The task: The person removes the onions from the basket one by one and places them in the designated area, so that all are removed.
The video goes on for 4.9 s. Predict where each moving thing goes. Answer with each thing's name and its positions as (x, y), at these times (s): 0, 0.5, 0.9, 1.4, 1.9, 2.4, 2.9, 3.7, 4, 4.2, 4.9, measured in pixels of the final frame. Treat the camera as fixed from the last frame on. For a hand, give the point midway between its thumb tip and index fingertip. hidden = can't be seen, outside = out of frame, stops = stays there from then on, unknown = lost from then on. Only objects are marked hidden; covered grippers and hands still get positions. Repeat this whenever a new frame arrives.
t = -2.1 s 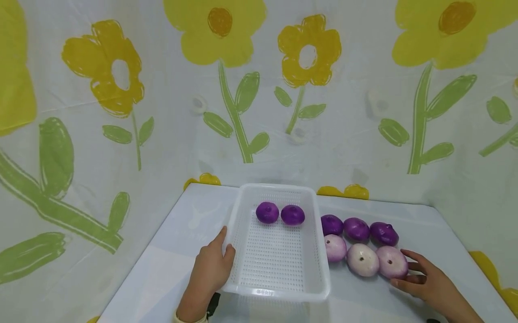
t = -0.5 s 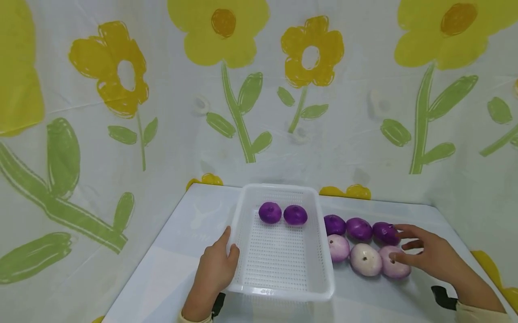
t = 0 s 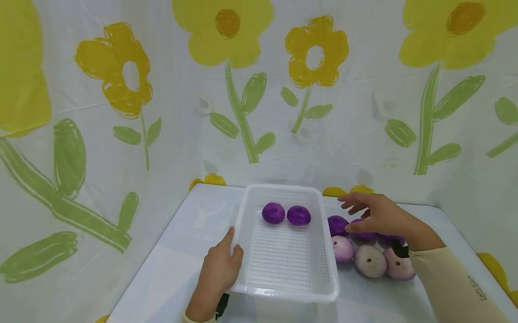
purple onion: (274, 214) (274, 214) (274, 214) (274, 214) (270, 215) (268, 220) (266, 227) (262, 230) (268, 227) (275, 227) (313, 238)
right hand: (341, 216) (299, 207) (283, 212) (274, 214) (271, 221) (268, 223) (269, 229) (264, 230) (270, 228) (278, 228) (318, 239)

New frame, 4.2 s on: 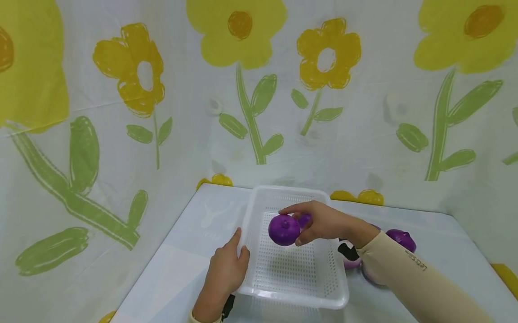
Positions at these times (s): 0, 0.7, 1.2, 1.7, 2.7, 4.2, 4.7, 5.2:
purple onion: (284, 230) (323, 241) (351, 260) (365, 259) (368, 268) (362, 284) stops
right hand: (287, 231) (328, 243) (357, 261) (371, 261) (371, 272) (366, 288) stops

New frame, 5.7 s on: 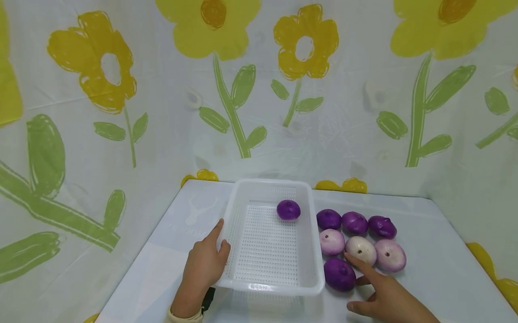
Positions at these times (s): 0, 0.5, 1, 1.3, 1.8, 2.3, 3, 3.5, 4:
purple onion: (288, 210) (288, 210) (288, 210) (288, 210) (288, 210) (288, 210) (286, 211) (280, 218) (274, 224)
right hand: (347, 282) (351, 280) (346, 255) (328, 233) (293, 207) (285, 207) (286, 210) (277, 218) (272, 222)

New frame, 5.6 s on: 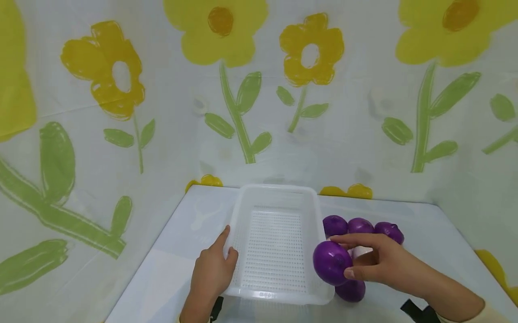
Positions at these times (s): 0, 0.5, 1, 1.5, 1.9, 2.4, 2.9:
purple onion: (333, 263) (376, 279) (395, 299) (390, 303) (387, 302) (385, 298) (385, 296)
right hand: (340, 257) (384, 274) (401, 293) (394, 300) (393, 301) (393, 299) (402, 303)

